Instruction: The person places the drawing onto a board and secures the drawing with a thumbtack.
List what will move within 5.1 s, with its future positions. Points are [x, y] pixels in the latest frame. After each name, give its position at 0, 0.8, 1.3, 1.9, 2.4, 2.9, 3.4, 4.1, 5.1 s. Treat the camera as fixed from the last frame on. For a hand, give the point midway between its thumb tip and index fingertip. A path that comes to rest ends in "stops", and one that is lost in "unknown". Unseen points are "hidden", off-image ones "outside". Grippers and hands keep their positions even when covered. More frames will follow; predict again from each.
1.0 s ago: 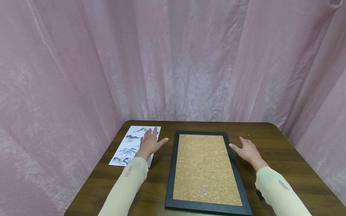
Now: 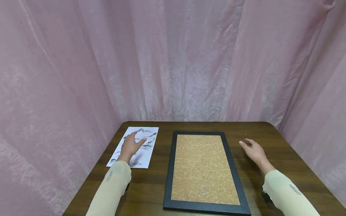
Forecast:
ink landscape drawing on white paper: [134, 146] [134, 146] [134, 146] [134, 146] [134, 146] [135, 146] [136, 146] [136, 146] [144, 133]
left hand: [140, 134] [124, 139] [117, 143] [113, 148] [112, 153] [114, 155] [115, 157] [115, 157] [122, 147]
right hand: [241, 140] [249, 141] [254, 142] [257, 144] [257, 145] [255, 148] [252, 150] [252, 151] [251, 153]

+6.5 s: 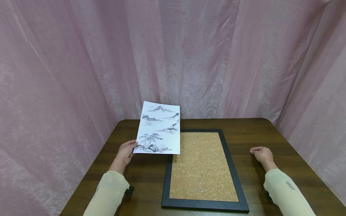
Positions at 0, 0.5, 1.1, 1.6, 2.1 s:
right hand: [249, 150] [239, 148] [222, 137] [213, 129] [209, 119]

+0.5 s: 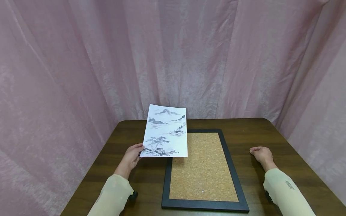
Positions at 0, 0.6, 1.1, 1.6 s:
right hand: [249, 150] [231, 138] [221, 130] [216, 120]

